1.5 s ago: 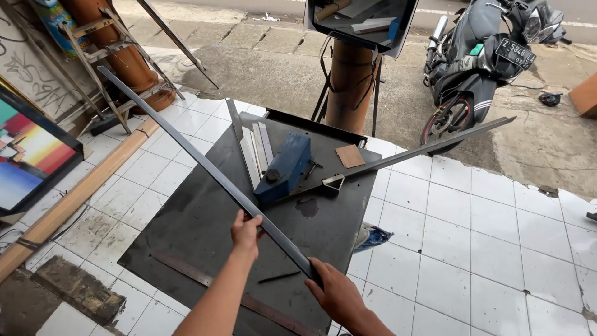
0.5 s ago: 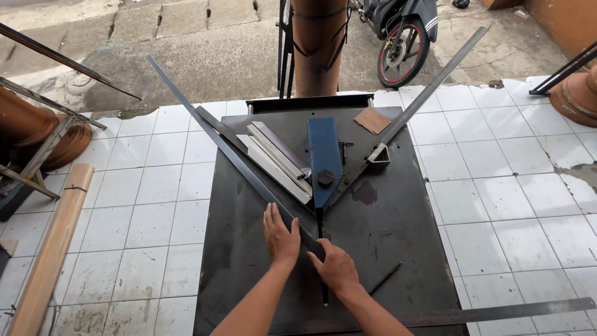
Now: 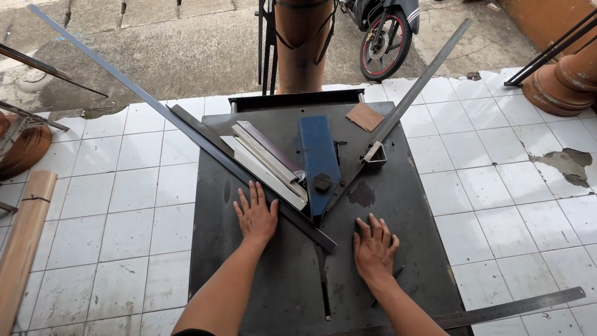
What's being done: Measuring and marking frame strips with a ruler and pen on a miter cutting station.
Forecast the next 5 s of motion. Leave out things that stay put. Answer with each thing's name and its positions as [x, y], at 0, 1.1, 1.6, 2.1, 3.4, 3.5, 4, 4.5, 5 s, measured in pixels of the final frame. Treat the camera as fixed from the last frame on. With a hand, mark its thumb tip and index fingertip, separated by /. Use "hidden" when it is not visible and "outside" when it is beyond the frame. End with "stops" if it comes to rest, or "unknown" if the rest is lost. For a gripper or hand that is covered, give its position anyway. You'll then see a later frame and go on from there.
long dark frame strip: [191, 133] [191, 140] [191, 140] [194, 141] [190, 142] [192, 143] [254, 199] [365, 232] outside
left hand: [276, 200]/[258, 183] [284, 209]/[253, 183] [286, 208]/[255, 184] [286, 208]/[255, 185] [275, 235]/[268, 207] [268, 232]/[266, 214] [331, 222]/[323, 226] [342, 249]/[326, 240] outside
right hand: [356, 235]/[358, 220] [355, 234]/[359, 222] [354, 233]/[358, 221] [355, 234]/[358, 222] [329, 251]/[321, 235] [332, 254]/[320, 244] [342, 259]/[351, 228] outside outside

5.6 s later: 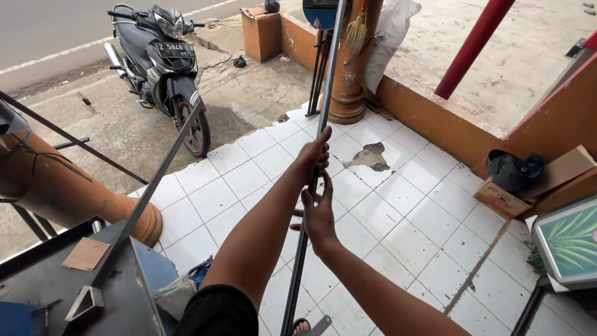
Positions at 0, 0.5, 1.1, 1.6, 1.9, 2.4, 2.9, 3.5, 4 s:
long dark frame strip: [315, 173] [300, 84] [330, 61] [331, 101] [317, 120] [300, 245] outside outside outside
long steel ruler: [319, 327] [319, 327] [319, 327] [319, 327] [319, 327] [319, 327] [319, 327] [319, 327] outside
left hand: [332, 126]/[328, 149] [311, 56]/[305, 66] [338, 4]/[332, 10] [314, 65]/[308, 69] [289, 101]/[291, 102] outside outside outside outside
right hand: [306, 190]/[325, 172] [297, 90]/[304, 71] [319, 52]/[317, 25] [325, 98]/[320, 73] [336, 133]/[324, 116] [328, 232]/[307, 228] [257, 330]/[231, 333] [223, 327]/[206, 325] outside

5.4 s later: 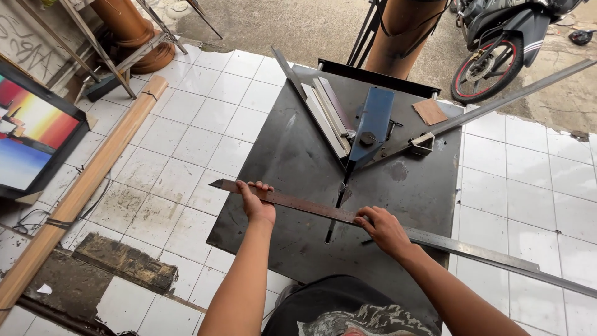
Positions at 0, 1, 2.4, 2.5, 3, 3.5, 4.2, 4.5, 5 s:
long dark frame strip: [410, 238] [405, 233] [401, 229] [401, 229] [402, 229] [403, 230] stops
long steel ruler: [378, 226] [364, 222] [391, 231] stops
black pen: [368, 242] hidden [389, 220] stops
left hand: [236, 181]/[252, 185] [227, 190]/[251, 192] [241, 192]/[258, 188] [241, 192]/[257, 187] [243, 190]/[259, 186] stops
right hand: [356, 217]/[357, 217] [356, 202]/[354, 208] [374, 226]/[375, 230] stops

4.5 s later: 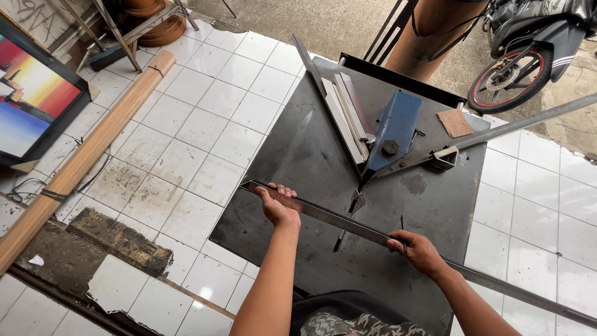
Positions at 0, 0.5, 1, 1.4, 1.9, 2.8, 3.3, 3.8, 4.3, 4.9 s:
long steel ruler: [407, 248] [408, 249] [406, 249] [398, 246] [394, 243] [388, 239] stops
black pen: [403, 234] [403, 234] [404, 235] [403, 216] [378, 204] [380, 205] stops
right hand: [388, 240]/[387, 245] [388, 241]/[387, 244] [388, 240]/[386, 239] [418, 212]/[398, 206] [374, 200]/[364, 202] [371, 203]/[367, 213] [372, 205]/[368, 216] stops

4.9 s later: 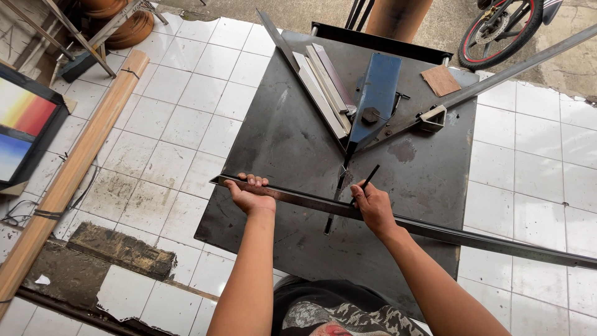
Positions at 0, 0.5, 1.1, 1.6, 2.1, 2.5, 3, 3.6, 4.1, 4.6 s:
long dark frame strip: [406, 225] [405, 226] [406, 228] [402, 226] [408, 232] [421, 234] [407, 231] stops
long steel ruler: [379, 218] [380, 219] [383, 221] [387, 222] [382, 224] [390, 225] [385, 251] [382, 253] [382, 252] [377, 254]
black pen: [366, 184] [365, 185] [384, 212] [389, 219] [385, 225] [379, 233] [366, 256] [365, 242] [352, 238] [350, 255]
left hand: [226, 181]/[243, 179] [225, 182]/[242, 180] [223, 183]/[239, 180] [218, 185]/[238, 182] [209, 193]/[237, 186] [234, 171]/[233, 172] [226, 173]/[230, 171] [220, 165]/[214, 190] [220, 168]/[214, 184] [225, 168]/[215, 185]
right hand: [354, 184]/[353, 196] [355, 185]/[353, 197] [371, 200]/[366, 198] [375, 228]/[378, 210] [373, 228]/[375, 217] [379, 224]/[373, 230] [364, 246]/[357, 251] [369, 240]/[364, 225] [362, 241]/[369, 240] [378, 233]/[382, 211]

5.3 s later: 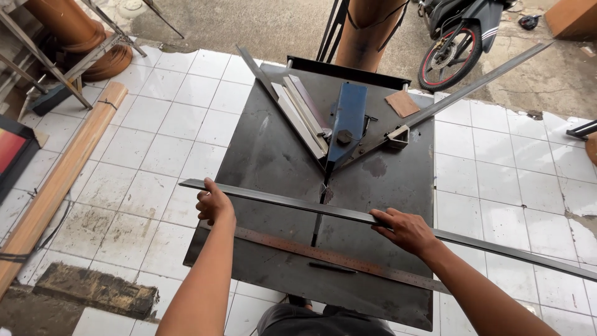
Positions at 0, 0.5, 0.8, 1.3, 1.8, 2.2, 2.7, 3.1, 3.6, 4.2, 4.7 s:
long dark frame strip: [390, 222] [430, 184] [535, 204] outside outside outside outside outside outside [589, 231] [406, 226]
left hand: [207, 182]/[209, 192] [369, 156]/[361, 156] [498, 175]/[509, 183] outside outside outside outside outside outside outside/[566, 252] [382, 235]/[355, 233]
right hand: [376, 226]/[372, 213] [423, 172]/[411, 193] [539, 165]/[511, 194] outside outside outside outside outside outside outside [515, 222]/[509, 222]

